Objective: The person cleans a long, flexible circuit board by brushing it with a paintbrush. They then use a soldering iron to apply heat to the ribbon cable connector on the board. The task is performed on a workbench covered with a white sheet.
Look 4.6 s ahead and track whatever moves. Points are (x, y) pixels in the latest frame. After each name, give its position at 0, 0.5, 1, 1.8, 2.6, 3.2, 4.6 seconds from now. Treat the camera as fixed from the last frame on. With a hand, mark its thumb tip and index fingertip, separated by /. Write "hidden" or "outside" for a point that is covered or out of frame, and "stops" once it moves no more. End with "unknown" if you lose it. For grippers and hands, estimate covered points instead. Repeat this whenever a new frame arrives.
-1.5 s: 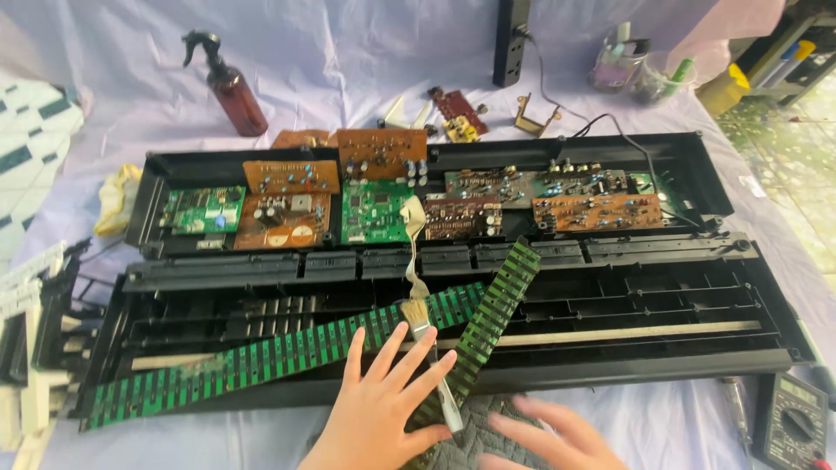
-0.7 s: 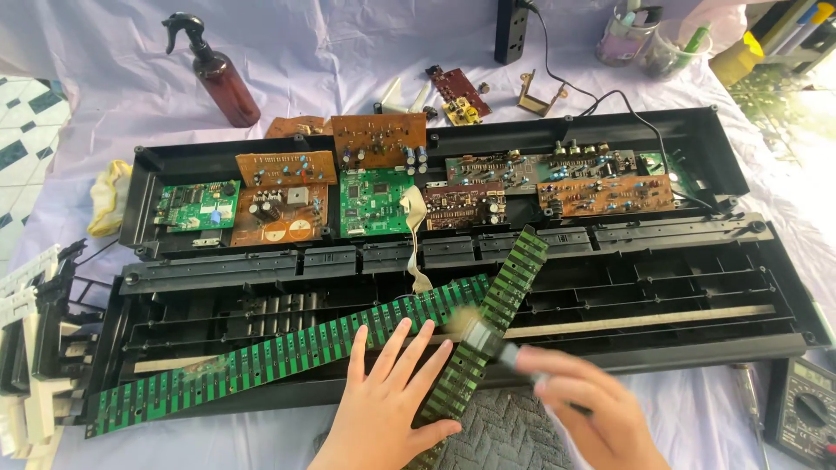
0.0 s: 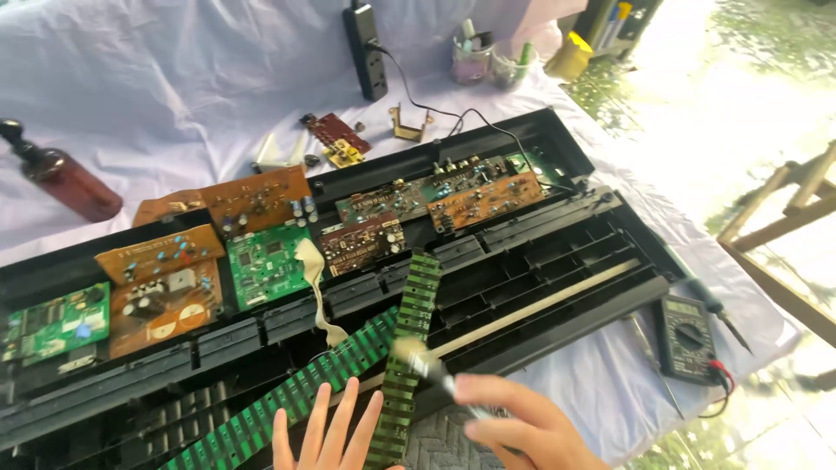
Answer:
black-handled paintbrush: (455, 388) (450, 371) (458, 395) (454, 369) (457, 313) (463, 321) (474, 271)
left hand: (402, 458)/(379, 396) (378, 432)/(378, 409) (402, 463)/(375, 409) stops
right hand: (473, 441)/(470, 430) (484, 372)/(475, 372) (481, 395)/(467, 400) (495, 347)/(476, 351) (495, 338)/(473, 328) (512, 318)/(483, 315) (526, 282)/(501, 274)

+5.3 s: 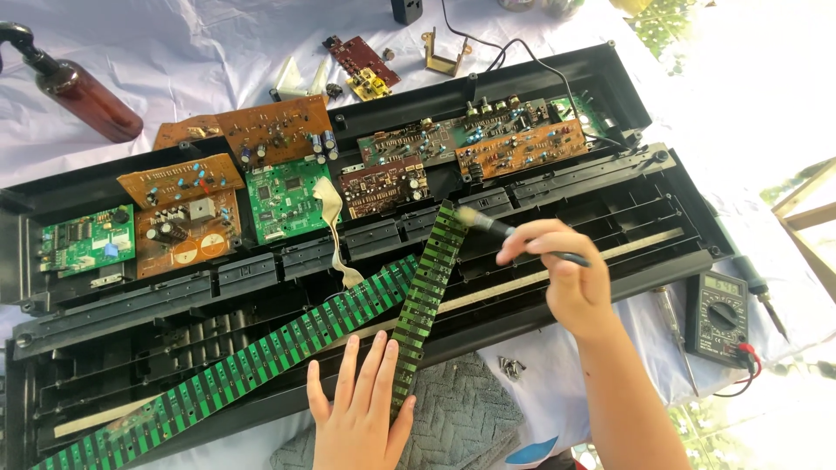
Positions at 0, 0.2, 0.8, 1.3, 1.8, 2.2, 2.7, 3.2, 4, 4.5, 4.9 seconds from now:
black-handled paintbrush: (516, 236) (522, 250) (550, 248) (553, 248) (535, 254) (538, 251) (535, 252) (536, 257) (518, 265) (502, 273) (473, 309)
green circuit strip with orange back: (422, 303) (421, 303) (410, 309) (393, 360) (412, 358) (428, 357) (436, 358) (452, 356) (448, 359) (447, 355) (448, 350)
left hand: (413, 401)/(391, 344) (413, 400)/(391, 343) (400, 401)/(383, 354) (391, 420)/(392, 375) (421, 419)/(415, 376) (431, 431)/(421, 379) (389, 383)/(450, 374) (435, 403)/(435, 403) (432, 421)/(449, 380) (432, 417)/(440, 375) (443, 426)/(442, 389)
right hand: (560, 263)/(534, 246) (570, 267)/(543, 251) (621, 247)/(580, 230) (632, 239)/(588, 226) (602, 259)/(561, 239) (605, 254)/(564, 235) (598, 257)/(556, 235) (591, 252)/(554, 238) (568, 259)/(535, 247) (534, 279)/(510, 259) (449, 314)/(452, 307)

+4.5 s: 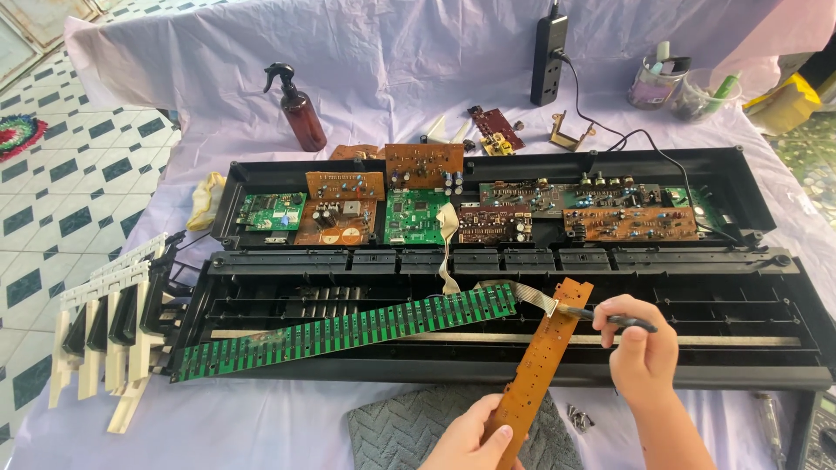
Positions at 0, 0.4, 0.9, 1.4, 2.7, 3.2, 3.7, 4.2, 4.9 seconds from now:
black-handled paintbrush: (601, 317) (568, 341) (536, 333) (533, 335) (596, 419) outside outside outside outside
left hand: (501, 436)/(516, 404) (509, 451)/(515, 416) (432, 443)/(439, 423) (352, 440)/(341, 392) (481, 439)/(515, 416) (472, 434)/(513, 419) (497, 444)/(510, 419) stops
right hand: (633, 327)/(611, 308) (543, 340)/(549, 332) (511, 353)/(502, 337) (507, 355)/(504, 346) (616, 439)/(609, 440) outside outside outside outside

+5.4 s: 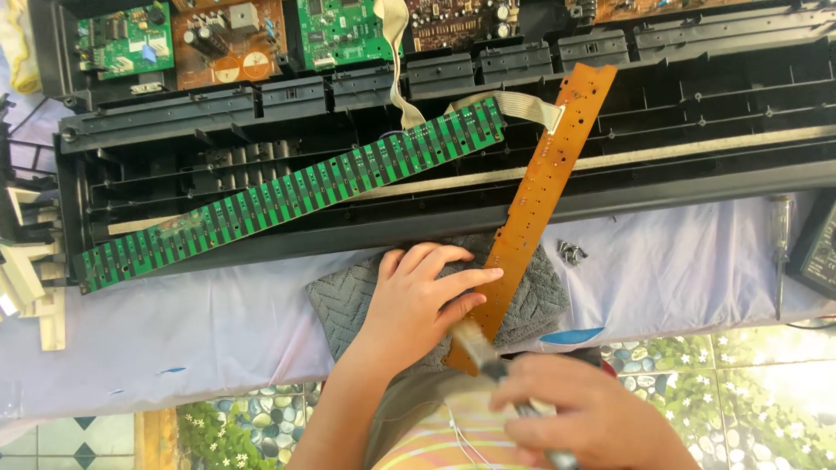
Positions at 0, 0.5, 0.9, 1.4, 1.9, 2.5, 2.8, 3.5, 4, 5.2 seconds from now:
black-handled paintbrush: (511, 389) (523, 409) (507, 397) (516, 378) (526, 372) (530, 378) (536, 390) (543, 349) (557, 353) (550, 330)
left hand: (480, 301)/(494, 273) (485, 302)/(495, 275) (485, 302)/(497, 275) (485, 302)/(495, 275) (484, 301)/(497, 274) (466, 293)/(494, 274) (443, 294)/(493, 275) (446, 292)/(492, 274) (484, 324)/(490, 271) (489, 330)/(478, 255)
right hand: (512, 447)/(520, 433) (526, 458)/(539, 445) (502, 440)/(530, 433) (505, 421)/(525, 422) (509, 404)/(528, 406) (514, 405)/(538, 413) (523, 421)/(552, 426) (532, 379)/(541, 386) (548, 372)/(561, 390) (539, 356)/(549, 366)

